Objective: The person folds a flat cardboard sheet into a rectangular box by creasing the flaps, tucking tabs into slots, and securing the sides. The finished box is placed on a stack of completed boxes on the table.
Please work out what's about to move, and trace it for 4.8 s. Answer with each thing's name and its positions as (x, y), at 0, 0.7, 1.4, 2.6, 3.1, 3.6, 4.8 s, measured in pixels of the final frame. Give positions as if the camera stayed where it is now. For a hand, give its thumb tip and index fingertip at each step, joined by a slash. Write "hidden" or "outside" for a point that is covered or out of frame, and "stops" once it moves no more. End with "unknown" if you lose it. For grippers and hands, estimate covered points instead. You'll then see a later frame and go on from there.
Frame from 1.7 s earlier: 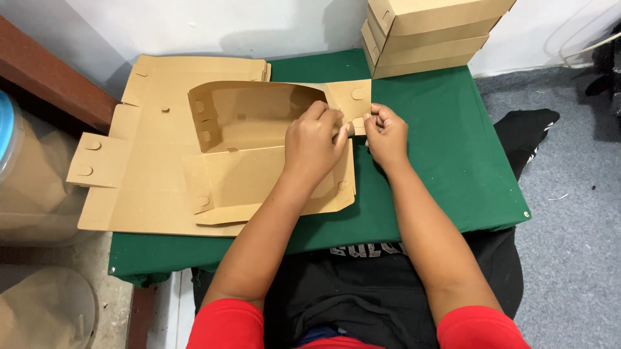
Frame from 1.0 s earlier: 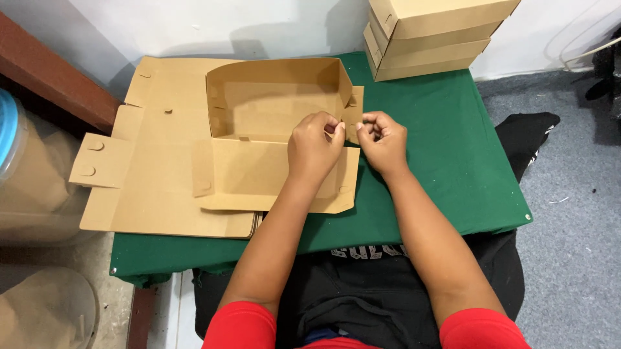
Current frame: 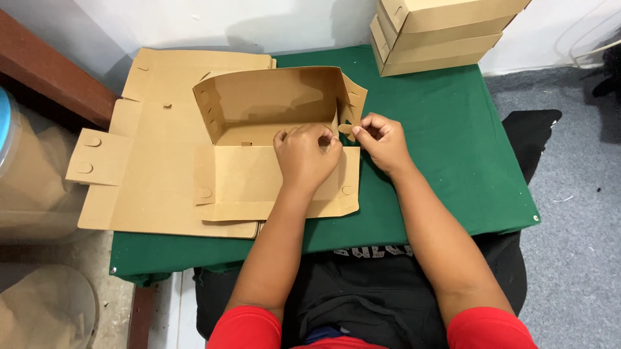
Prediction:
left hand: (334, 143)/(330, 140) (333, 137)/(325, 141) (331, 135)/(322, 138) (329, 136)/(324, 133) (328, 135)/(324, 128) (331, 134)/(327, 124) (331, 131)/(329, 128)
right hand: (356, 130)/(358, 133) (353, 131)/(354, 136) (347, 132)/(350, 136) (350, 128)/(351, 128) (339, 132)/(342, 139) stops

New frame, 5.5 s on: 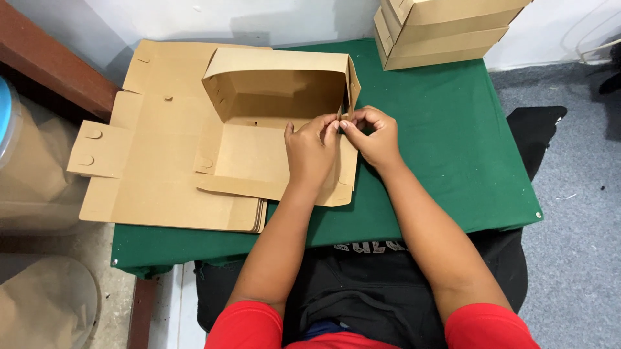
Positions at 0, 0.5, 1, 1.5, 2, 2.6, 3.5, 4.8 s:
brown cardboard box with hinged lid: (277, 124) (277, 121) (275, 120) (276, 119) (281, 118) (288, 116) (283, 111) (284, 108)
left hand: (335, 125)/(336, 119) (342, 129)/(342, 120) (355, 106)/(336, 92) (338, 111)/(333, 106) (353, 118)/(346, 116) (357, 118)/(357, 116) (349, 116)/(349, 111) (350, 125)/(350, 104)
right hand: (341, 124)/(347, 124) (346, 126)/(347, 124) (350, 119)/(351, 106) (356, 112)/(356, 114) (356, 114)/(362, 124) (362, 110)/(366, 122) (352, 118)/(357, 120) (356, 113)/(368, 81)

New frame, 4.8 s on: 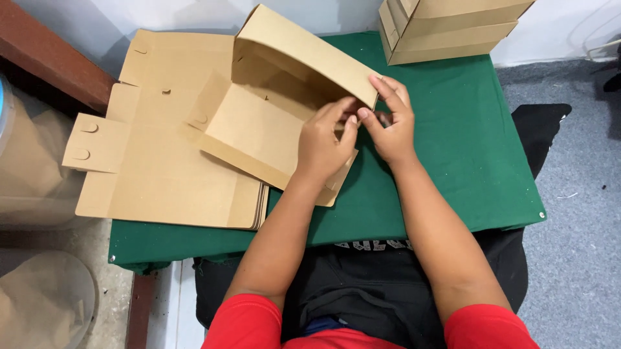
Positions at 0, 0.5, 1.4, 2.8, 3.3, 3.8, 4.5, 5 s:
brown cardboard box with hinged lid: (286, 103) (285, 119) (296, 102) (295, 68) stops
left hand: (354, 121)/(354, 99) (342, 117)/(343, 93) (364, 80)/(354, 34) (353, 124)/(349, 123) (348, 123)/(347, 126) (343, 121)/(346, 120) (345, 120)/(347, 111) (344, 119)/(347, 108)
right hand: (360, 108)/(373, 76) (390, 92)/(392, 72) (382, 101)/(369, 89) (370, 113)/(370, 115) (368, 117)/(369, 116) (363, 118)/(366, 120) (358, 122)/(364, 124) (358, 121)/(363, 122)

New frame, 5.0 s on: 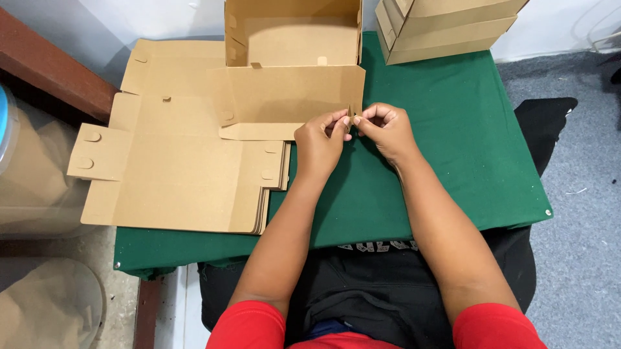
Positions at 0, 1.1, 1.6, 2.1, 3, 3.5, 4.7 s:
brown cardboard box with hinged lid: (291, 70) (295, 67) (294, 68) (299, 64) (302, 67) stops

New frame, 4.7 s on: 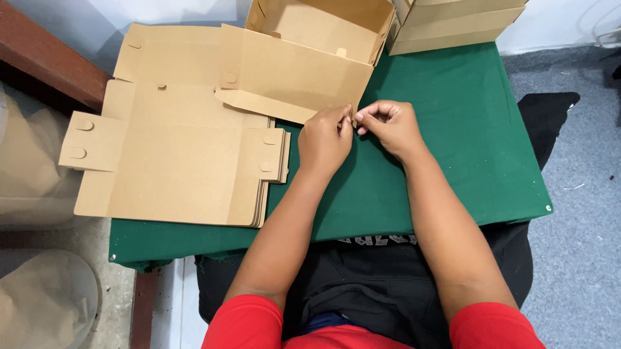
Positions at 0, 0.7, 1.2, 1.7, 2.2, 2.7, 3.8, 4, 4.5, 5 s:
brown cardboard box with hinged lid: (306, 53) (297, 51) (299, 47) (320, 85) (323, 86) (326, 55) (311, 37) (313, 34) (321, 42) (320, 31)
left hand: (342, 118)/(346, 105) (338, 124)/(339, 113) (259, 121)/(276, 105) (288, 113)/(251, 79) (289, 121)/(288, 117) (271, 56)/(280, 51) (370, 91)/(342, 55) (356, 90)/(351, 72) (343, 86)/(345, 75) (354, 82)/(352, 78)
right hand: (362, 119)/(357, 117) (383, 98)/(379, 84) (397, 85)/(412, 50) (397, 80)/(408, 48) (384, 98)/(405, 51) (430, 80)/(439, 38) (391, 81)/(383, 65) (373, 94)/(377, 70) (397, 81)/(384, 71) (382, 84)/(382, 77)

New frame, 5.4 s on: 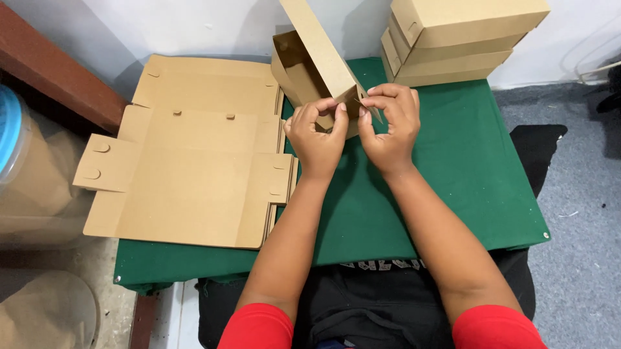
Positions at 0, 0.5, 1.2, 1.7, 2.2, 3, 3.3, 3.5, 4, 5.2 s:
brown cardboard box with hinged lid: (317, 68) (307, 62) (314, 63) (315, 54) (317, 53) (316, 61) (331, 64) (348, 68) (356, 78) (343, 110)
left hand: (340, 104)/(337, 102) (342, 102)/(339, 104) (338, 107)/(335, 110) (333, 105)/(335, 107) (341, 106)/(341, 107) (349, 111)/(349, 110) (317, 104)/(307, 83) (304, 106)/(279, 87) (278, 68)/(239, 42) (271, 90)/(274, 86)
right hand: (363, 102)/(360, 104) (351, 105)/(351, 105) (349, 117)/(345, 110) (352, 111)/(347, 107) (355, 106)/(351, 103) (352, 111)/(360, 81) (371, 97)/(392, 69) (401, 89)/(420, 64) (426, 86)/(432, 64) (415, 99)/(410, 82)

